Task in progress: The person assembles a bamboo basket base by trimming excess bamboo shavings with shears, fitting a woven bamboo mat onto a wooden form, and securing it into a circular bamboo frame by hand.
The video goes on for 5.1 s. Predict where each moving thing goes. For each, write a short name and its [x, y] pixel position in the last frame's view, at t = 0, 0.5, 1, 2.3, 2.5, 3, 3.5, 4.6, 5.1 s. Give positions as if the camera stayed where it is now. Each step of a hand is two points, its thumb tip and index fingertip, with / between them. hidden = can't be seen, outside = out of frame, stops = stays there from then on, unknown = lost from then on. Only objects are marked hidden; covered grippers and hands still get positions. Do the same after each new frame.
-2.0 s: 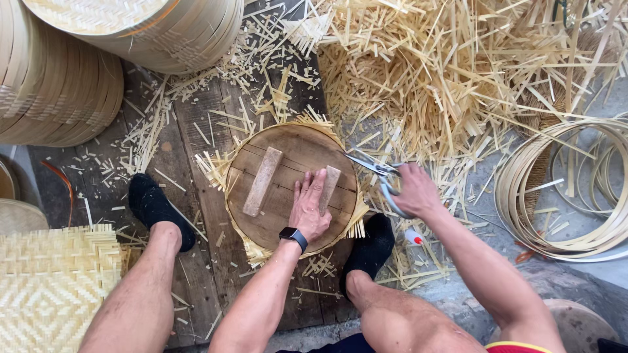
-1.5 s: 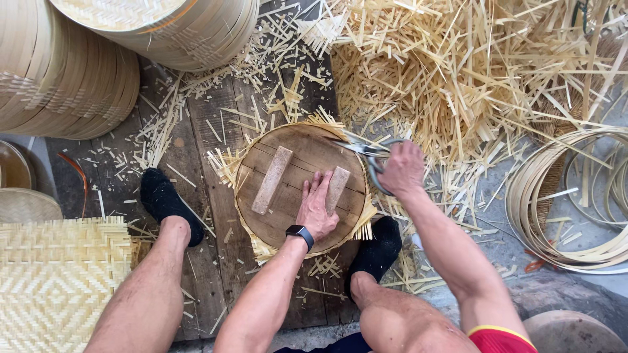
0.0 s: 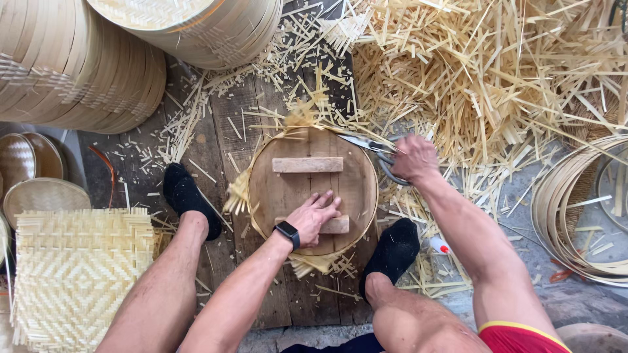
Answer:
metal shears: [381, 150] [389, 163] [391, 158] [389, 157] [368, 150] [363, 150] [369, 149] [386, 154] [382, 153]
left hand: [313, 237]/[340, 203] [336, 153]/[283, 174] [349, 171]/[287, 168] [355, 204]/[308, 160] [356, 206]/[310, 160] [350, 220]/[322, 163] [341, 215]/[335, 170] [311, 237]/[341, 210] [323, 244]/[335, 219]
right hand: [389, 154]/[407, 150] [400, 171]/[414, 176] [405, 168]/[418, 164] [402, 162]/[416, 154] [376, 153]/[398, 136] [384, 153]/[394, 140] [382, 157]/[393, 139] [404, 155]/[409, 149] [398, 150]/[407, 151]

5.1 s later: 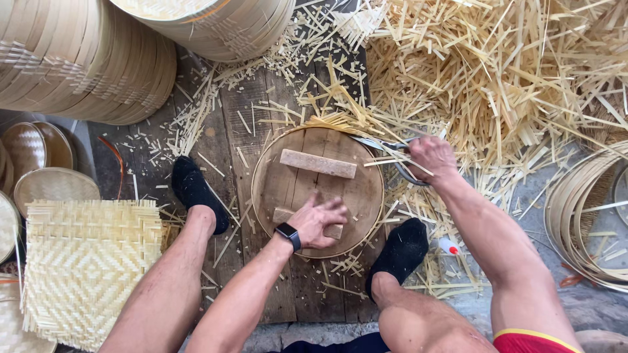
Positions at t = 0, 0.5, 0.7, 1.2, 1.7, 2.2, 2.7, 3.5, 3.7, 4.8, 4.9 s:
metal shears: [394, 153] [390, 151] [389, 157] [384, 152] [377, 151] [468, 126] [477, 132] stops
round wooden form with two cleats: [318, 191] [316, 194] [320, 194] [324, 194] [320, 194] [318, 192] [326, 192] [326, 192] [324, 194] [329, 167] [329, 164]
round woven bamboo tray: [318, 191] [316, 194] [320, 194] [324, 194] [320, 194] [318, 192] [326, 192] [326, 192] [324, 193] [329, 167] [329, 164]
left hand: [332, 244]/[345, 219] [349, 167]/[290, 167] [362, 177]/[303, 162] [373, 197]/[320, 159] [364, 214]/[326, 161] [360, 201]/[328, 162] [346, 128]/[344, 124] [355, 129]/[354, 126] [282, 150]/[277, 147] [290, 215]/[282, 216] [312, 226]/[310, 222]
right hand: [411, 150]/[421, 152] [408, 153]/[418, 151] [389, 161]/[415, 148] [400, 158]/[413, 142] [391, 158]/[405, 141] [451, 156]/[497, 132] [447, 143]/[443, 154] [398, 177]/[398, 180] [431, 162]/[433, 155] [389, 184]/[390, 182] [390, 188]/[391, 188]

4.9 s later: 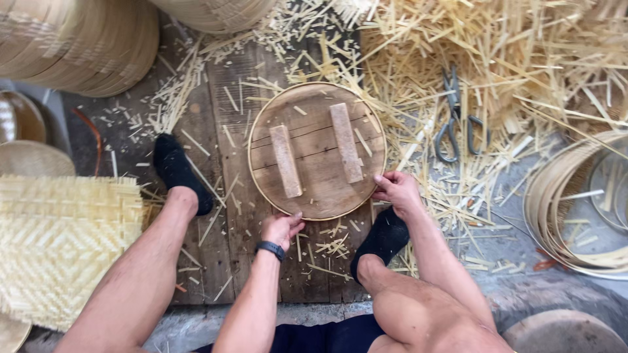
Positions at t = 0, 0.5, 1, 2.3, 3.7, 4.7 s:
round wooden form with two cleats: [317, 151] [320, 158] [354, 149] [367, 164] [323, 161] [323, 161]
round woven bamboo tray: [317, 151] [320, 158] [346, 145] [260, 104] [373, 91] outside
left hand: [298, 213]/[295, 210] [299, 214]/[291, 207] [305, 165]/[289, 156] [158, 80]/[172, 100] [306, 148]/[317, 139] outside
right hand: [376, 176]/[377, 177] [378, 180]/[382, 180] [341, 152]/[361, 132] [402, 179]/[378, 168] [389, 203]/[392, 207] [394, 200]/[396, 204]

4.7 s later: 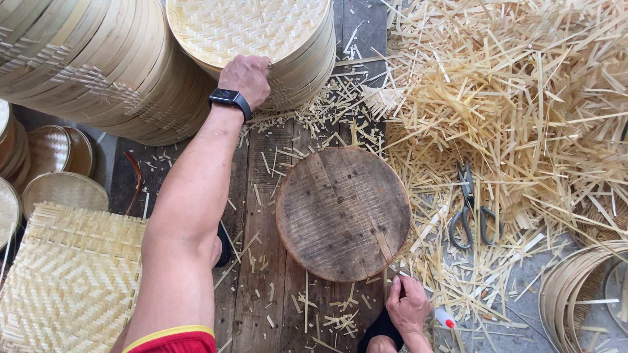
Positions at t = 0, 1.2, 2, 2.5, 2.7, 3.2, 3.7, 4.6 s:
round woven bamboo tray: [249, 20] [240, 69] stops
square woven bamboo mat: [74, 286] [76, 329] [300, 235] [323, 208] [323, 212] [324, 213] [356, 226] [320, 197]
left hand: [259, 72]/[265, 72] [133, 324]/[128, 314] [305, 299]/[308, 273] [267, 212]/[257, 214] [266, 218]/[252, 220] [268, 218]/[252, 221] [332, 278]/[334, 273] [270, 207]/[260, 203]
right hand: [397, 278]/[398, 282] [418, 259]/[408, 265] [438, 237]/[406, 230] [381, 224]/[386, 219] [381, 227]/[386, 224] [325, 250]/[338, 215] [321, 253]/[327, 222] [549, 283]/[590, 293]

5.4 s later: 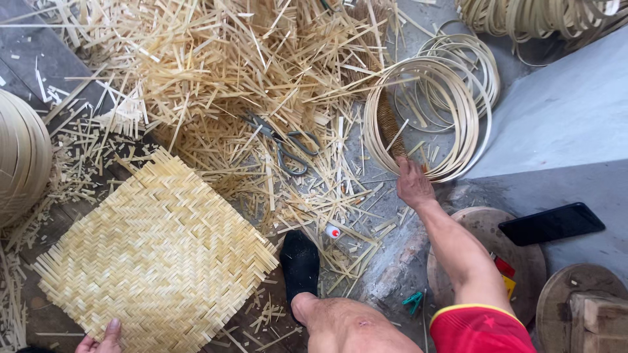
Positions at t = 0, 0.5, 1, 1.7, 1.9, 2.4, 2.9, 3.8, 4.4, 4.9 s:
square woven bamboo mat: [157, 260] [164, 254] [170, 268] stops
thin bamboo hoop: [432, 120] [446, 121] [368, 214] [215, 338] [190, 297] [239, 344] [197, 300] [162, 262] stops
left hand: [116, 307]/[104, 305] [123, 306]/[113, 313] [131, 320]/[79, 273] outside outside outside outside [106, 336]/[97, 341] [108, 341]/[93, 341] [107, 335]/[97, 333]
right hand: [403, 177]/[400, 159] [446, 166]/[446, 153] [485, 161]/[463, 146] [309, 193]/[293, 203] [319, 174]/[299, 193] [302, 206]/[290, 229] [295, 184]/[291, 215] [234, 214]/[218, 193] [225, 216]/[225, 205] [228, 218]/[231, 211]

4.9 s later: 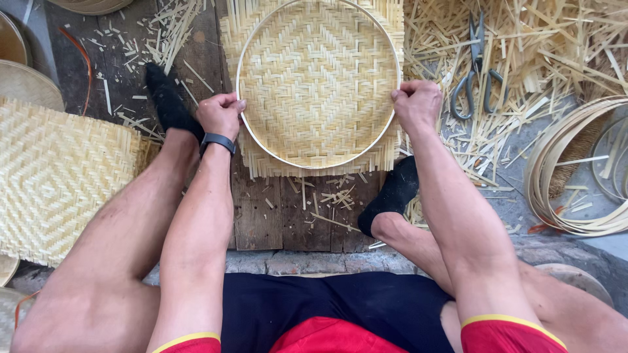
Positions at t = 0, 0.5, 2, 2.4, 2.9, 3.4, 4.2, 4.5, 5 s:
square woven bamboo mat: [316, 83] [316, 83] [316, 83] [316, 83] [328, 129] [328, 122] [323, 131] [322, 131] [327, 133]
thin bamboo hoop: [319, 82] [324, 91] [330, 108] [327, 121] [333, 136] [335, 128] [325, 129] [325, 130] [330, 132]
left hand: [243, 103]/[238, 96] [253, 108]/[249, 103] [261, 109]/[258, 109] [259, 123]/[255, 122] [324, 58]/[322, 46] [323, 47]/[321, 39] [327, 39]/[321, 53] [338, 40]/[320, 61] [342, 41]/[325, 61]
right hand: [396, 94]/[402, 90] [401, 98]/[407, 95] [410, 114]/[418, 111] [412, 128]/[417, 125] [303, 213]/[309, 167] [289, 195]/[296, 170] [358, 30]/[356, 29] [381, 58]/[382, 81] [385, 61]/[392, 78]

